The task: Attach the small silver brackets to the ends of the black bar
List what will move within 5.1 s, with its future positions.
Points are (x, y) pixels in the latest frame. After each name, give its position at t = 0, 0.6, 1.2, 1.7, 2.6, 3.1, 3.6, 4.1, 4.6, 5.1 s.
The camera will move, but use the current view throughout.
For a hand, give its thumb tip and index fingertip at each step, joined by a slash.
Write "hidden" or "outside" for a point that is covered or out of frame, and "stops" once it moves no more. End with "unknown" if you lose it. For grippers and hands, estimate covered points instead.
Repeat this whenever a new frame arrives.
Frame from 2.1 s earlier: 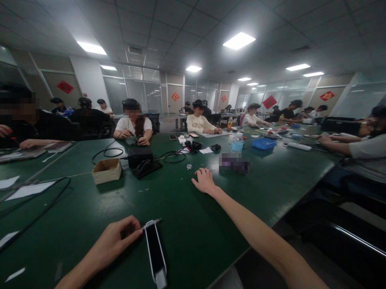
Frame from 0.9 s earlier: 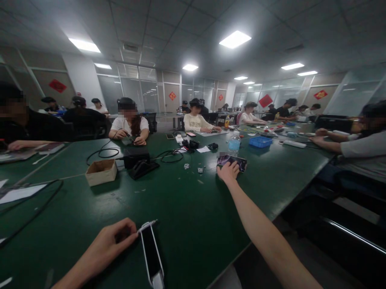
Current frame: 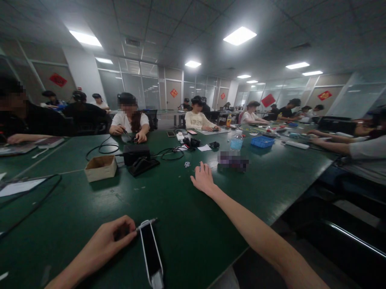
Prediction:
right hand: (192, 177)/(196, 170) (191, 176)/(196, 170) (212, 168)/(221, 164) (220, 166)/(230, 164) (166, 196)/(168, 195) (162, 211)/(165, 207) (219, 165)/(230, 162) (220, 164)/(231, 163) (209, 168)/(218, 165) (212, 170)/(222, 166)

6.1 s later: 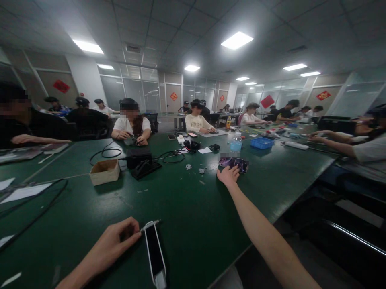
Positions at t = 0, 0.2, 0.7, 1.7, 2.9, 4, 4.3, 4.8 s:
small silver bracket: (188, 167) (188, 167) (188, 167) (188, 167) (188, 167) (188, 167) (188, 168) (179, 187)
right hand: (219, 170)/(229, 168) (219, 170)/(230, 167) (220, 169)/(230, 167) (220, 168)/(229, 167) (213, 171)/(219, 169) (198, 169)/(206, 163) (189, 166)/(194, 162) (177, 189)/(175, 182)

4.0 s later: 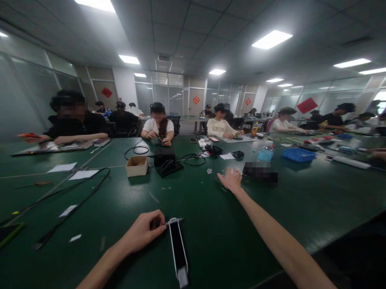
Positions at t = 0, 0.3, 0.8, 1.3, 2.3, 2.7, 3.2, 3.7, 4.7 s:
small silver bracket: (209, 171) (210, 172) (200, 189) (195, 197) stops
small silver bracket: (223, 177) (223, 177) (223, 177) (223, 177) (223, 177) (205, 202) (206, 203) (206, 204) (189, 222)
right hand: (219, 174)/(228, 169) (210, 170)/(215, 166) (198, 191)/(196, 184) (209, 193)/(201, 190) (206, 198)/(204, 199) (202, 196)/(203, 199) (201, 198)/(201, 196) (207, 202)/(206, 202) (189, 211)/(186, 210)

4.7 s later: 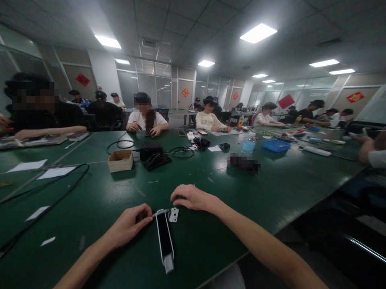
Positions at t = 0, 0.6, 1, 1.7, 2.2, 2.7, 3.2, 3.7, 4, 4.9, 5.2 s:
right hand: (175, 202)/(172, 201) (200, 179)/(199, 178) (257, 162)/(267, 154) (243, 162)/(250, 159) (248, 163)/(249, 159) (247, 160)/(249, 160) (252, 161)/(253, 159) (257, 168)/(254, 160) (257, 168)/(254, 160) (248, 170)/(250, 158) (244, 166)/(248, 158)

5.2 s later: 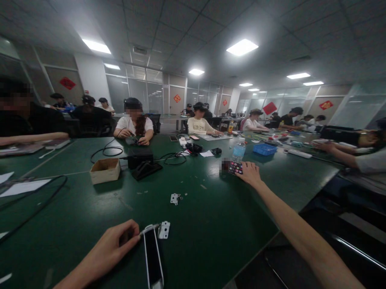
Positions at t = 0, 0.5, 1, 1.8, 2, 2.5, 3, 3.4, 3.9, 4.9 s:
right hand: (237, 172)/(241, 163) (237, 172)/(242, 163) (230, 170)/(232, 162) (189, 196)/(187, 197) (188, 197)/(186, 196) (185, 198)/(180, 196) (209, 180)/(212, 174) (226, 173)/(230, 177) (229, 172)/(231, 176) (222, 172)/(225, 176)

